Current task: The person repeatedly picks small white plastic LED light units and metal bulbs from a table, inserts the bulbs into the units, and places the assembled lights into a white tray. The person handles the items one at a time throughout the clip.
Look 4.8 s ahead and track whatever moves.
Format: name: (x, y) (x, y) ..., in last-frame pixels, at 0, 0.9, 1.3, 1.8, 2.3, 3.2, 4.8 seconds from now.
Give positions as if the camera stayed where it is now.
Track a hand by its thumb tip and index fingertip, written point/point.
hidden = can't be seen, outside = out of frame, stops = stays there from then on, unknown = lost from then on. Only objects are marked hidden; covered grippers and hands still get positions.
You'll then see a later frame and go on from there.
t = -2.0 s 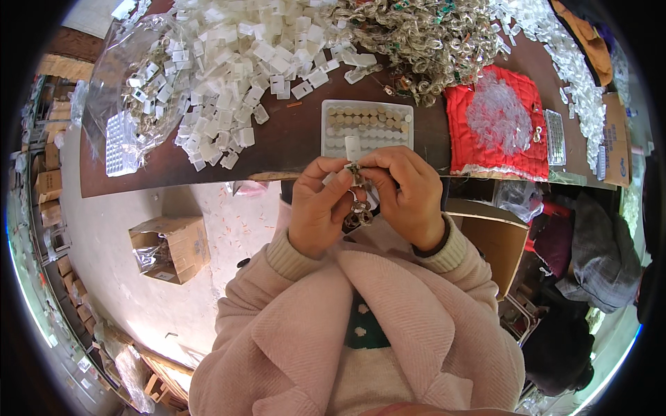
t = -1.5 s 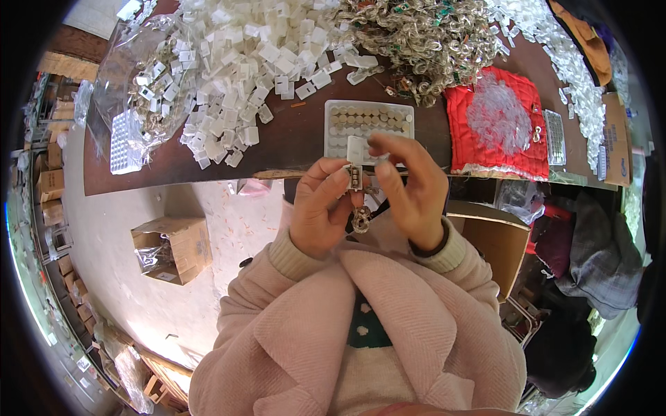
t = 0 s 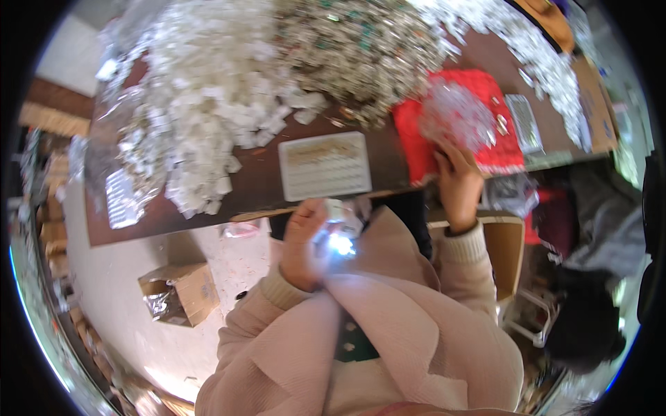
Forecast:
white LED light unit with bulb string: (336, 216) (327, 205) (311, 208) hidden hidden hidden hidden
white LED light unit with bulb string: hidden hidden hidden hidden hidden (313, 206) (292, 209)
left hand: (322, 209)/(329, 204) (318, 205)/(321, 199) (305, 209)/(308, 197) (130, 153)/(131, 137) (194, 177)/(190, 169) (310, 219)/(309, 198) (305, 216)/(281, 202)
right hand: (442, 156)/(444, 142) (342, 197)/(338, 194) (321, 205)/(316, 202) (342, 203)/(337, 187) (346, 204)/(340, 194) (321, 198)/(315, 192) (325, 226)/(314, 194)

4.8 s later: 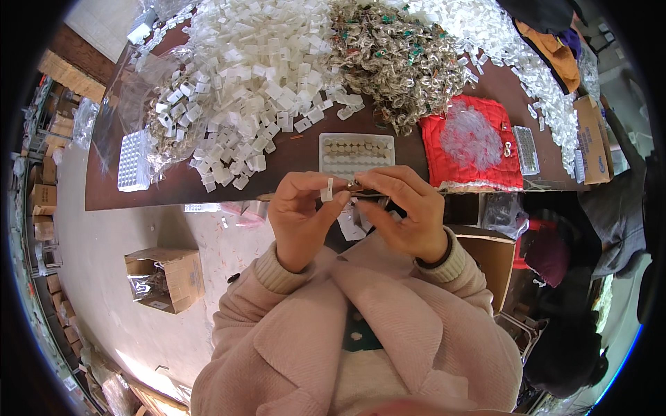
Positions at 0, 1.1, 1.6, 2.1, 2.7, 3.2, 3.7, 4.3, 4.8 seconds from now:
white LED light unit with bulb string: (335, 189) (333, 189) (330, 190) (327, 186) (329, 186) (327, 183) (333, 182) (346, 179) (336, 178)
left hand: (345, 199)/(327, 181) (339, 201)/(331, 182) (336, 205)/(325, 186) (329, 201)/(311, 193) (330, 203)/(313, 194) (316, 192)/(310, 183) (320, 192)/(320, 181) (337, 192)/(337, 181) (329, 190)/(330, 182)
right hand: (361, 210)/(362, 177) (360, 196)/(360, 183) (354, 203)/(349, 189) (345, 204)/(347, 183) (352, 198)/(358, 185) (340, 207)/(348, 190) (388, 156)/(386, 147) (361, 190)/(359, 179) (359, 190)/(350, 178)

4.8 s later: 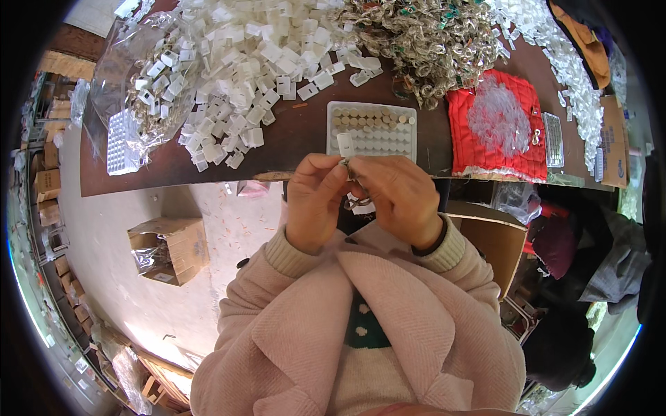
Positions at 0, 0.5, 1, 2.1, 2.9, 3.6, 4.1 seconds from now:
white LED light unit with bulb string: (347, 158) (341, 157) (346, 161) (357, 177) (369, 185) (379, 187) (385, 191)
left hand: (338, 171)/(339, 161) (327, 168)/(327, 156) (333, 175)/(335, 164) (334, 173)/(344, 165) (354, 175)/(362, 174) (366, 175)/(370, 179) (367, 182)/(373, 172)
right hand: (373, 173)/(364, 161) (377, 139)/(371, 128) (363, 165)/(362, 157) (363, 190)/(361, 175) (447, 160)/(450, 145) (485, 145)/(489, 139) (402, 184)/(402, 171)

